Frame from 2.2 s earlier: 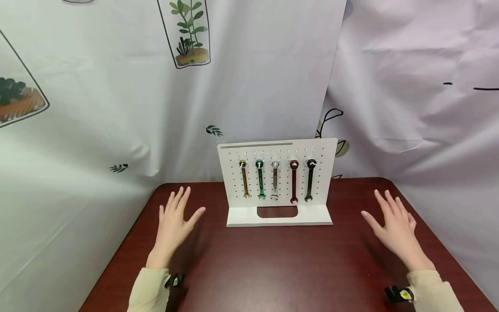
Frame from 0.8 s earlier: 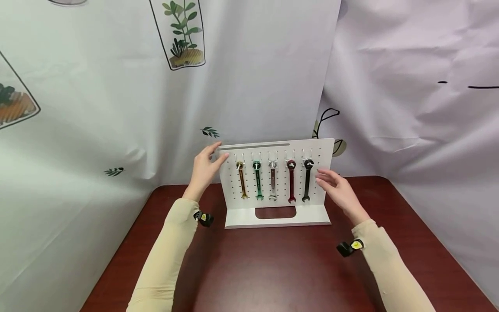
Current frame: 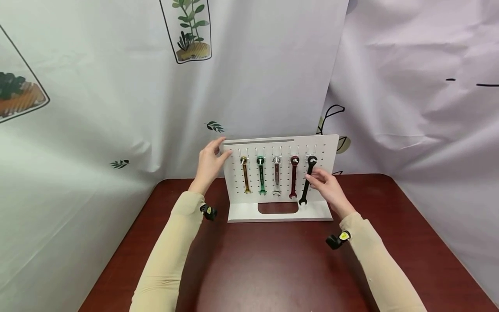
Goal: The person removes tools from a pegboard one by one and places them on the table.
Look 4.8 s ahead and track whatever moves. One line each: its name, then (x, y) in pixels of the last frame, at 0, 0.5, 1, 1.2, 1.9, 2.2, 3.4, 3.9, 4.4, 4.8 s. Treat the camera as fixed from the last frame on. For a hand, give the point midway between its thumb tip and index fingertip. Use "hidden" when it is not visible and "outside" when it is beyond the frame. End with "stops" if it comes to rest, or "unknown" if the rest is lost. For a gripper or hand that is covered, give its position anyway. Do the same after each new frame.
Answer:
black wrench: (307, 180) (310, 180) (315, 183) (319, 182) (353, 180) (366, 185) (355, 230) (352, 238) (350, 243) (349, 245)
right hand: (308, 173) (310, 171) (313, 173) (317, 172) (352, 172) (365, 176) (351, 216) (346, 225) (344, 231) (343, 232)

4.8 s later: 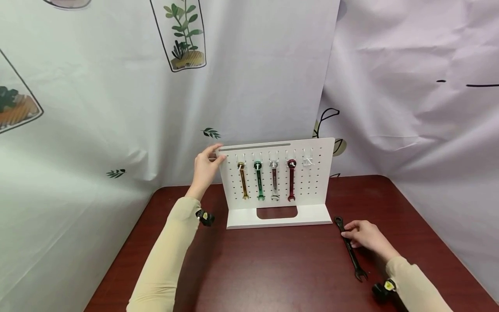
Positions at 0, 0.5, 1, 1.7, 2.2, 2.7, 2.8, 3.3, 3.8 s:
right hand: (343, 235) (343, 235) (340, 226) (315, 190) (294, 184) (286, 186) (286, 185) (288, 184) (291, 186)

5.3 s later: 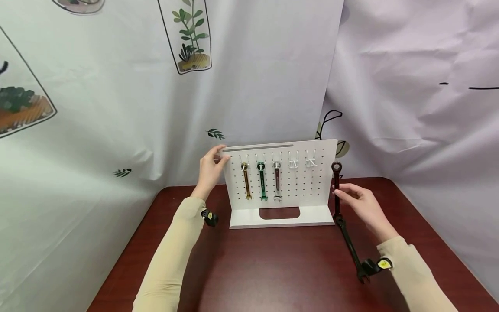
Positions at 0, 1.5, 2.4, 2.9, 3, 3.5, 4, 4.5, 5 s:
red wrench: (337, 192) (360, 228) (362, 239) stops
right hand: (335, 191) (359, 225) (358, 235) (359, 238) (359, 238) (359, 236) (342, 212) (312, 196) (287, 188)

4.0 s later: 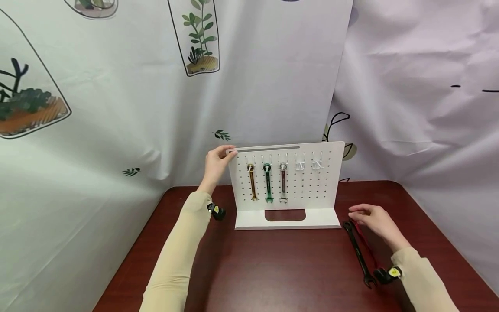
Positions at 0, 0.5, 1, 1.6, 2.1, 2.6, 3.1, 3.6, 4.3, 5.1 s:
silver wrench: (283, 183) (283, 183) (283, 183) (283, 183) (281, 184) (283, 187) (283, 189) (284, 187) (282, 187) (304, 175)
right hand: (349, 215) (318, 198) (292, 190) (282, 185) (279, 181) (279, 184) (279, 185) (280, 184) (278, 182) (301, 170)

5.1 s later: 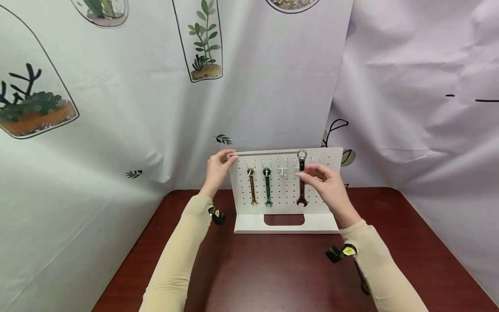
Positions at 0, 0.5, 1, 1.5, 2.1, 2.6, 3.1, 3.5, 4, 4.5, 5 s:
silver wrench: (302, 179) (324, 173) (345, 173) (358, 179) (376, 196) (388, 219) (385, 239) (384, 247) (385, 252) (385, 256) (383, 257)
right hand: (299, 173) (321, 166) (346, 164) (361, 169) (378, 183) (388, 204) (382, 222) (376, 230) (380, 234) (377, 239) (374, 242)

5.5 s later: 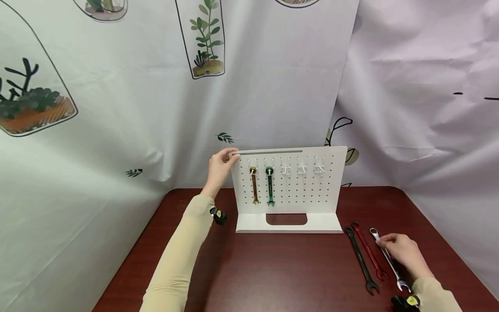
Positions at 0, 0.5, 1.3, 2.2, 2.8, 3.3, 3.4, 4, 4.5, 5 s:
right hand: (380, 244) (380, 246) (381, 243) (354, 224) (320, 212) (295, 203) (290, 201) (274, 190) (269, 184) (265, 186)

